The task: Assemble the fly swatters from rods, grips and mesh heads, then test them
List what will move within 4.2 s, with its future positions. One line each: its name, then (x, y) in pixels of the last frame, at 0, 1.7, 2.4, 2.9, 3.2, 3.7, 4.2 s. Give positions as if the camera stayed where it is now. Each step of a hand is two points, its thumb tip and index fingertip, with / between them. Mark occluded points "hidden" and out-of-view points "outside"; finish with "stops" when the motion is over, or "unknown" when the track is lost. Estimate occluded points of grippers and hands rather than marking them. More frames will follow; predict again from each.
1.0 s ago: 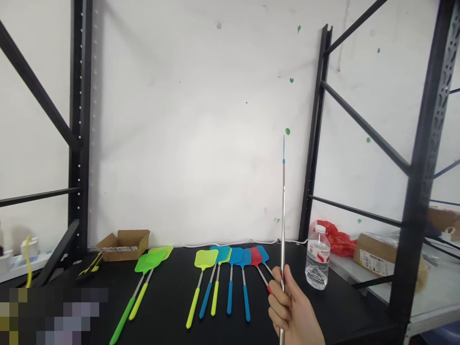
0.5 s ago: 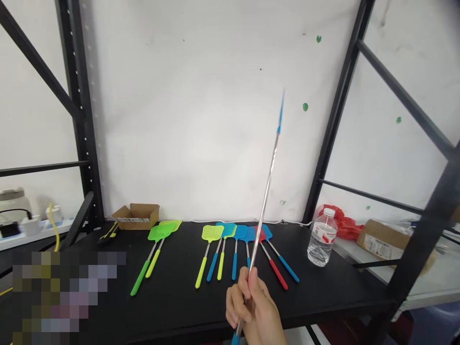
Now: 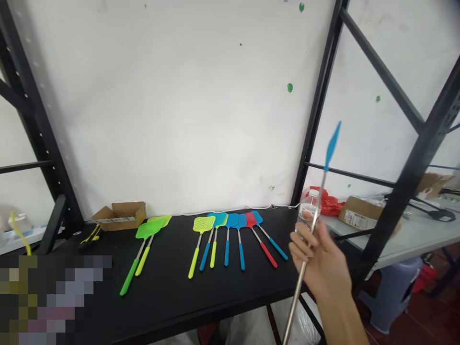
blue fly swatter: (305, 259) (228, 283) (187, 239) (189, 245) stops
yellow fly swatter: (149, 242) (149, 242) (149, 242) (149, 242) (155, 248) (227, 252) (220, 284)
left hand: (249, 271)/(249, 289) (246, 330)/outside (182, 262)/(180, 252) (152, 272)/(150, 264) (151, 279)/(157, 269) (192, 293)/(202, 281) (220, 298)/(223, 315)
right hand: (315, 222)/(304, 218) (233, 254)/(214, 272) (248, 238)/(241, 236) (242, 242)/(233, 244) (238, 246)/(229, 249) (244, 238)/(232, 236) (228, 254)/(210, 275)

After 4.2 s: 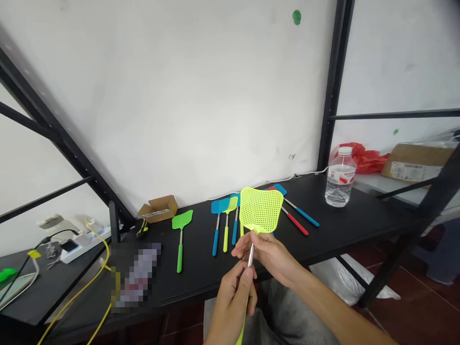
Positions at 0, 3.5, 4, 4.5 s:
yellow fly swatter: (252, 255) (249, 227) (311, 241) (270, 237)
left hand: (253, 268)/(258, 281) (262, 288)/(282, 296) unknown
right hand: (252, 230)/(238, 251) (249, 241)/(248, 260) (306, 190)/(301, 198) (269, 216)/(268, 235)

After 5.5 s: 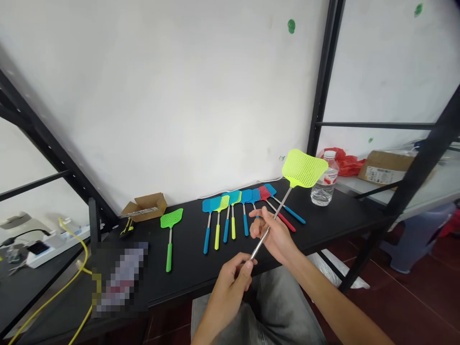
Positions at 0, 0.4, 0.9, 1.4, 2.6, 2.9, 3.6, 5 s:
yellow fly swatter: (268, 230) (272, 231) (260, 227) (245, 238) (202, 227) stops
green fly swatter: (170, 238) (170, 238) (170, 238) (170, 238) (170, 238) (171, 238) (240, 232) (250, 230)
left hand: (252, 261)/(258, 266) (237, 265)/(243, 276) (209, 264)/(212, 266) (224, 261)/(230, 259) (200, 252)/(197, 244) (176, 256)/(175, 251) (227, 270)/(237, 257) (237, 265)/(238, 280)
right hand: (265, 207)/(251, 216) (310, 185)/(303, 192) (308, 188)/(296, 186) (259, 217)/(251, 213) (269, 205)/(265, 204) (269, 206)/(265, 205) (255, 214)/(244, 214) (253, 217)/(245, 226)

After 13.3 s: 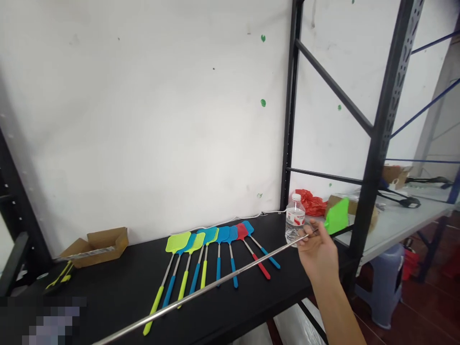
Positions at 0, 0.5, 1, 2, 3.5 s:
blue fly swatter: (175, 268) (175, 268) (175, 268) (175, 268) (134, 297)
yellow fly swatter: (166, 275) (166, 275) (166, 275) (166, 275) (127, 302)
green fly swatter: (216, 285) (228, 294) (236, 284) (152, 275) (115, 305)
yellow fly swatter: (187, 267) (187, 267) (187, 267) (187, 267) (137, 296)
blue fly swatter: (198, 261) (198, 261) (198, 261) (198, 261) (143, 289)
yellow fly swatter: (206, 258) (206, 258) (206, 258) (206, 258) (147, 287)
blue fly swatter: (218, 255) (218, 255) (218, 255) (218, 255) (149, 290)
blue fly swatter: (232, 255) (232, 255) (232, 255) (232, 255) (157, 288)
red fly swatter: (253, 253) (253, 253) (253, 253) (253, 253) (156, 302)
blue fly swatter: (260, 246) (260, 246) (260, 246) (260, 246) (165, 292)
right hand: (318, 222)/(312, 222) (369, 232)/(333, 227) (286, 237)/(263, 254) (210, 290)/(205, 283) (151, 280)/(156, 271)

